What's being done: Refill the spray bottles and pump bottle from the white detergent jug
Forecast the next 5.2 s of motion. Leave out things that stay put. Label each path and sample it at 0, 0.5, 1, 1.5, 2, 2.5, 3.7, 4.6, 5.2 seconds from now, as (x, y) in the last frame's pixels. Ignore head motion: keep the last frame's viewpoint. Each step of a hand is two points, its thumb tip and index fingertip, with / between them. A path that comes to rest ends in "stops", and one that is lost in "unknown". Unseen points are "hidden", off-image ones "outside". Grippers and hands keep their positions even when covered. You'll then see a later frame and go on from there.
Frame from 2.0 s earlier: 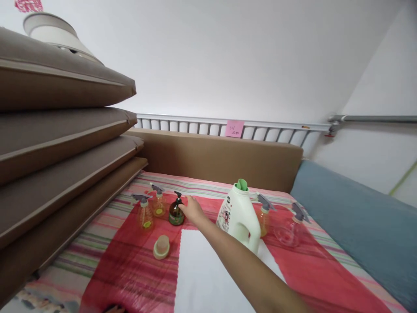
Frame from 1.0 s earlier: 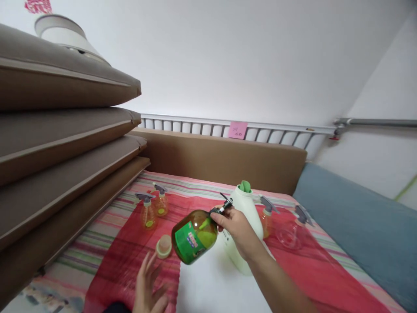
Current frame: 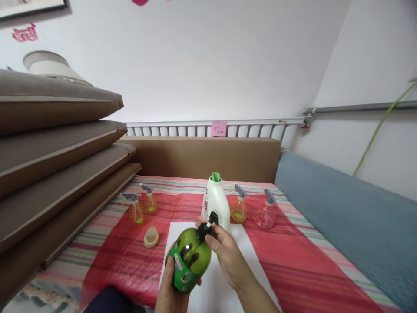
green pump bottle: (189, 258) (192, 265) (198, 265) (194, 265) (189, 263) (190, 264) (174, 261) (193, 259) (191, 270)
black pump head with tube: (208, 224) (216, 231) (217, 227) (218, 232) (209, 229) (210, 230) (242, 247) (236, 245) (236, 245)
left hand: (173, 256)/(182, 243) (171, 256)/(187, 250) unknown
right hand: (204, 236)/(201, 223) (202, 248)/(200, 222) (211, 242)/(207, 231) (207, 240)/(207, 228) (206, 240)/(207, 231) (208, 237)/(205, 224) (239, 241)/(241, 237) (191, 255)/(191, 245) (227, 230)/(231, 223)

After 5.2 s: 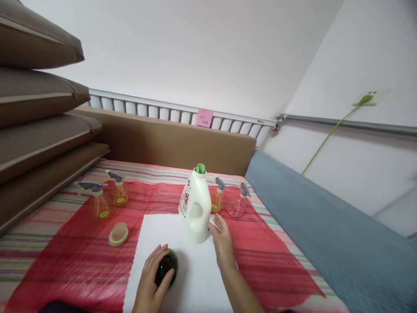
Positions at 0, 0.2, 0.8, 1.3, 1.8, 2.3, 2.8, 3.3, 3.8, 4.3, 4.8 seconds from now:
green pump bottle: (166, 269) (166, 269) (166, 270) (167, 255) (169, 255) (170, 256) stops
white detergent jug: (196, 205) (195, 205) (204, 222) (243, 290) (222, 307) (210, 295) (208, 294) (207, 297) (207, 297) (204, 302) (201, 305)
left hand: (169, 267)/(169, 252) (168, 267)/(168, 253) (168, 268)/(169, 254) (172, 254)/(173, 241) (174, 254)/(175, 241) (176, 255)/(177, 242) stops
right hand: (207, 224)/(210, 215) (197, 214)/(201, 211) (225, 212)/(227, 209) (252, 243)/(249, 235) (241, 249)/(237, 237) (236, 247)/(232, 232) (235, 247)/(231, 231) (234, 247)/(231, 233) (233, 247)/(235, 235) stops

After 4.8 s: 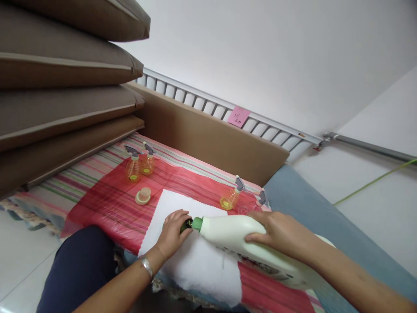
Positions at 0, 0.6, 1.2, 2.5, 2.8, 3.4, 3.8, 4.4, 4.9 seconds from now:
white detergent jug: (251, 247) (251, 246) (250, 246) (250, 245) (250, 245) (250, 245) (250, 245) (250, 244) (240, 253)
right hand: (248, 235)/(250, 228) (247, 234)/(249, 228) (247, 234)/(248, 226) (246, 232)/(246, 223) (246, 233)/(247, 224) (246, 233)/(247, 224) (245, 232)/(246, 223) (246, 232)/(246, 223) (241, 239)/(242, 234)

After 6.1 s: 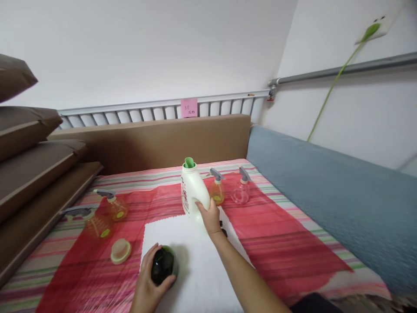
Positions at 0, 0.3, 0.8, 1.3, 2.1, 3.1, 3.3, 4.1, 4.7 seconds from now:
black pump head with tube: (224, 232) (224, 232) (223, 236) (212, 251) (144, 255) (150, 258) (152, 254) (155, 258) (155, 257)
left hand: (170, 272)/(160, 248) (169, 277)/(159, 248) (170, 280)/(160, 250) (170, 280)/(157, 249) (171, 282)/(157, 249) (170, 283)/(157, 249) (170, 283)/(157, 249) (171, 282)/(157, 250) (170, 278)/(157, 250)
right hand: (197, 202)/(204, 204) (204, 208)/(207, 205) (219, 226)/(221, 229) (214, 236)/(211, 235) (155, 249)/(154, 239) (158, 263)/(157, 247) stops

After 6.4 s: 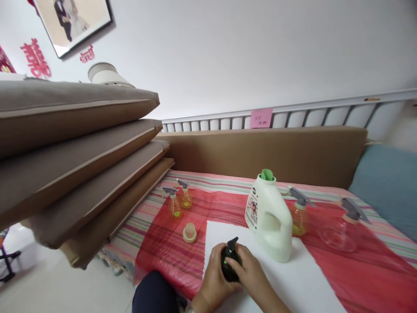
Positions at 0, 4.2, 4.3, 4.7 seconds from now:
green pump bottle: (230, 265) (404, 274) stops
black pump head with tube: (231, 247) outside stops
yellow spray bottle: (175, 205) (219, 261) (240, 283) outside
left hand: (243, 287)/(227, 245) (222, 251)/(216, 242) (241, 269)/(235, 255) outside/(265, 288)

